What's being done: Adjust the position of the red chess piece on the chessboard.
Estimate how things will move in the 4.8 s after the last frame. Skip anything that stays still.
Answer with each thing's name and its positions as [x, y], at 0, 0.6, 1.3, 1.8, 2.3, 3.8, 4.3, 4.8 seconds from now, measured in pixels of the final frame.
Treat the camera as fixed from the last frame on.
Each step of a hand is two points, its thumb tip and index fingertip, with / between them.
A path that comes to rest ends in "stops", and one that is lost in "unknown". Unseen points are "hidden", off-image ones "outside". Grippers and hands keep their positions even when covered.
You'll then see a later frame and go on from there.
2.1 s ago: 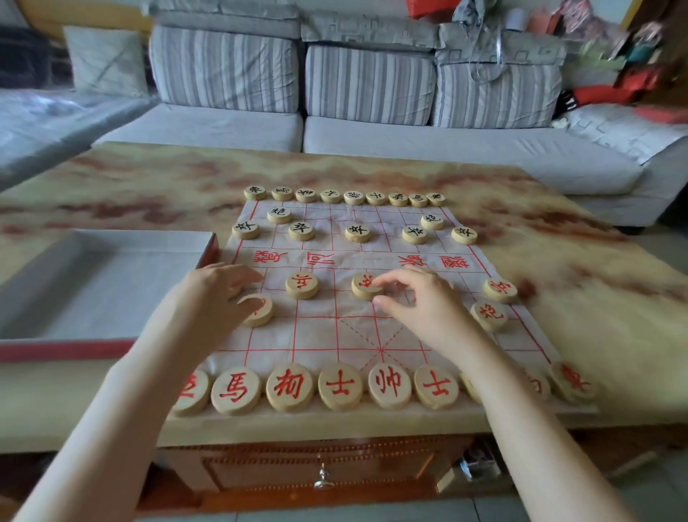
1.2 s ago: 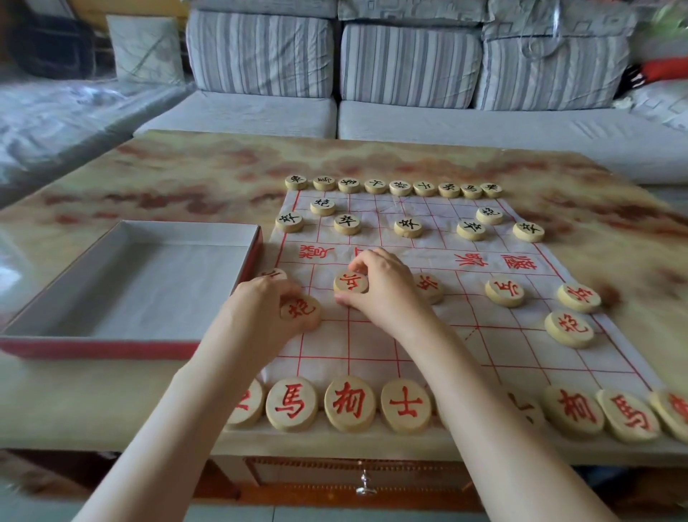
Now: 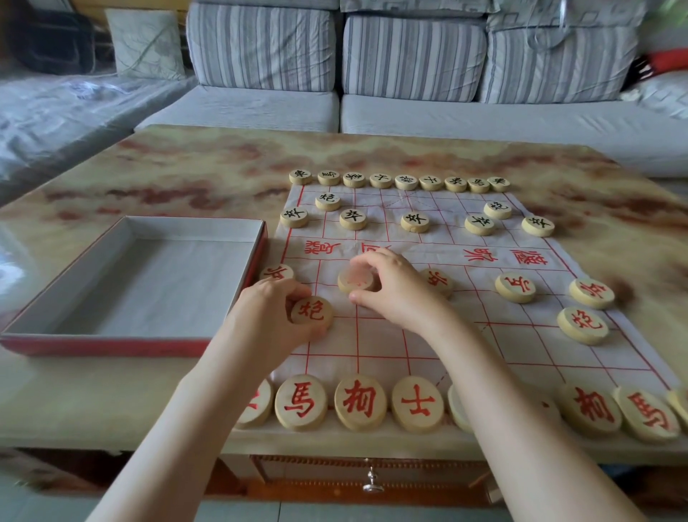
left hand: [330, 321]/[313, 284] [331, 323]/[316, 287] [267, 274]/[277, 247] [294, 282]/[285, 257] [294, 286]/[296, 256] [299, 283]/[287, 254] stops
right hand: [347, 291]/[349, 257] [351, 292]/[343, 260] [431, 273]/[421, 239] [428, 290]/[426, 261] [433, 297]/[417, 261] [424, 297]/[420, 263] stops

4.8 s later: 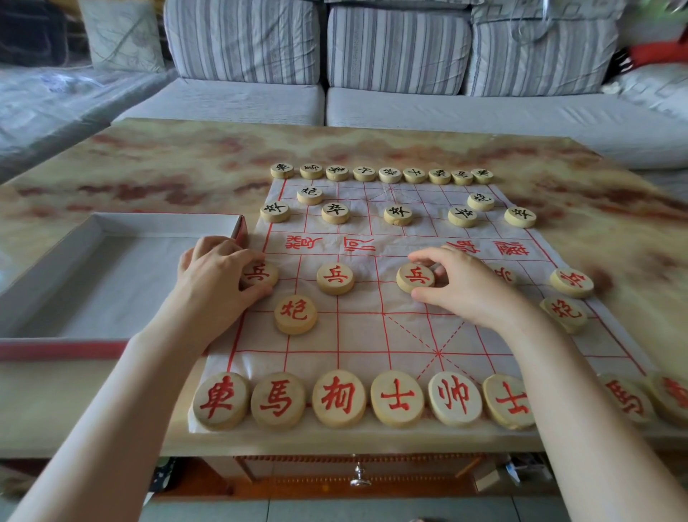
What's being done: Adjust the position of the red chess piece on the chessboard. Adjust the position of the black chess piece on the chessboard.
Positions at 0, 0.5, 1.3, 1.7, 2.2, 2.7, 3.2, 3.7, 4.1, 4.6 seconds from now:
red soldier chess piece: [504, 276] [504, 276] [504, 276] [504, 276] [498, 273] [498, 277] [493, 279] [492, 280] [492, 279] [491, 288]
left hand: [274, 279]/[265, 246] [276, 280]/[266, 247] [313, 325]/[313, 284] [453, 292]/[458, 270] [519, 279]/[476, 245] [513, 285]/[496, 259] [514, 293]/[489, 258] [514, 292]/[490, 257] [523, 287]/[486, 247] [471, 219]/[474, 207]
right hand: [409, 289]/[404, 252] [416, 285]/[404, 252] [475, 271]/[470, 243] [583, 282]/[580, 254] [550, 272]/[572, 259] [559, 289]/[560, 261] [547, 289]/[567, 259] [552, 289]/[565, 262] [559, 276]/[570, 253] [547, 222]/[548, 215]

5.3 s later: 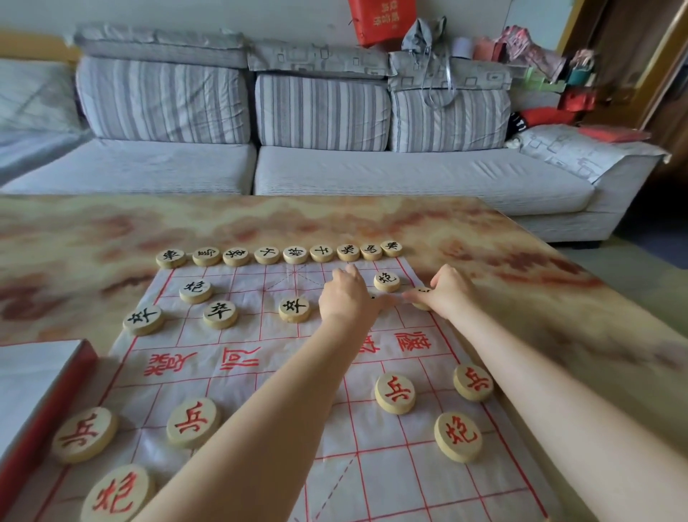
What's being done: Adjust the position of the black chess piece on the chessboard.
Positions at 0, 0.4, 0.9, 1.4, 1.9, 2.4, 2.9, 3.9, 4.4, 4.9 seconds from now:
left hand: [396, 293]/[346, 268] [372, 301]/[360, 278] [382, 308]/[359, 287] [378, 309]/[358, 286] [324, 293]/[324, 278] [219, 315]/[207, 290] [233, 317]/[232, 298] [241, 318]/[215, 297] [228, 328]/[223, 295] [231, 325]/[219, 296]
right hand: [395, 293]/[433, 285] [425, 309]/[418, 281] [413, 310]/[423, 291] [417, 313]/[422, 286] [373, 301]/[375, 277] [269, 305]/[309, 288] [287, 312]/[297, 291] [287, 317]/[297, 290] stops

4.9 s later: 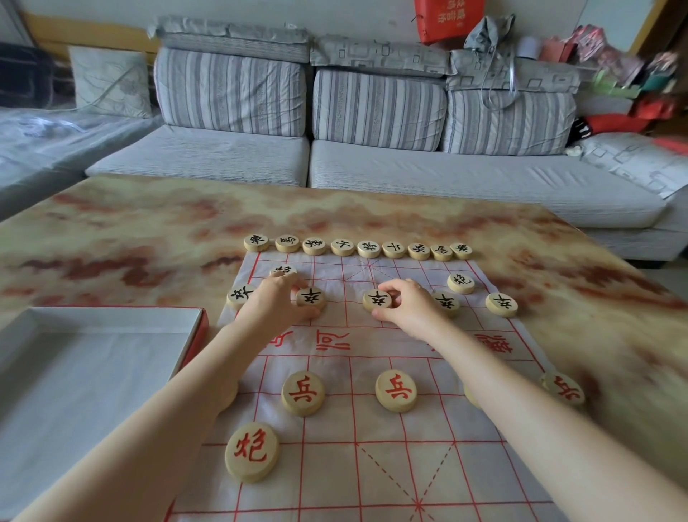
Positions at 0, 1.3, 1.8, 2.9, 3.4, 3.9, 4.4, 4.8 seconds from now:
left hand: [320, 309]/[306, 282] [254, 299]/[255, 279] [249, 311]/[249, 280] [246, 308]/[246, 281] [249, 306]/[246, 281] [248, 289]/[242, 270] [244, 242]/[253, 219] [267, 243]/[258, 227]
right hand: [370, 309]/[378, 284] [291, 279]/[269, 262] [291, 281]/[277, 255] [272, 282]/[285, 261] [272, 285]/[286, 260] [272, 265]/[284, 246] [276, 243]/[294, 228] [273, 244]/[288, 232]

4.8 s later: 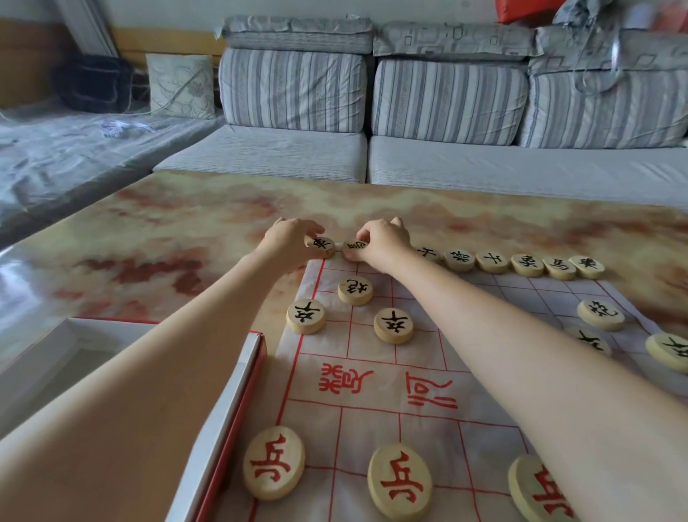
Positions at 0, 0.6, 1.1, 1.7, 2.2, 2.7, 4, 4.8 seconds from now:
left hand: [334, 248]/[323, 228] [332, 252]/[323, 231] [335, 250]/[317, 235] [334, 248]/[318, 230] [338, 252]/[319, 234] [374, 242]/[365, 220] [419, 253]/[394, 235] [409, 254]/[394, 228]
right hand: [341, 250]/[358, 236] [336, 251]/[354, 235] [353, 254]/[352, 235] [345, 253]/[356, 237] [346, 252]/[354, 243] [416, 250]/[420, 232] [420, 260]/[421, 242] [417, 259]/[428, 233]

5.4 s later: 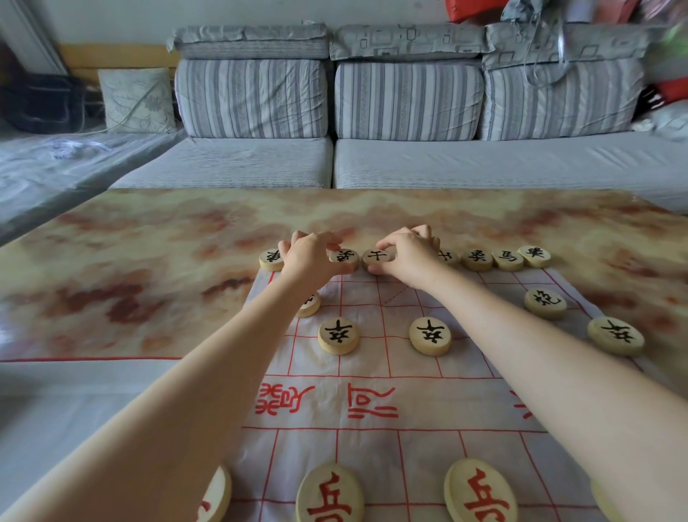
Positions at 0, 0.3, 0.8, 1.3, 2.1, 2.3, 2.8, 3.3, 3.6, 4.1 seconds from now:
left hand: [359, 257]/[343, 236] [360, 257]/[345, 236] [405, 258]/[396, 236] [423, 257]/[413, 236] [423, 256]/[402, 237] [426, 258]/[403, 236] [425, 259]/[405, 236] [431, 262]/[407, 230] [445, 251]/[434, 229] [501, 254]/[471, 238]
right hand: [362, 265]/[375, 243] [362, 261]/[374, 232] [429, 261]/[435, 237] [431, 256]/[437, 233] [432, 262]/[431, 241] [427, 260]/[436, 239] [432, 259]/[434, 241] [443, 256]/[444, 234] [503, 250]/[499, 233] [507, 262]/[504, 243]

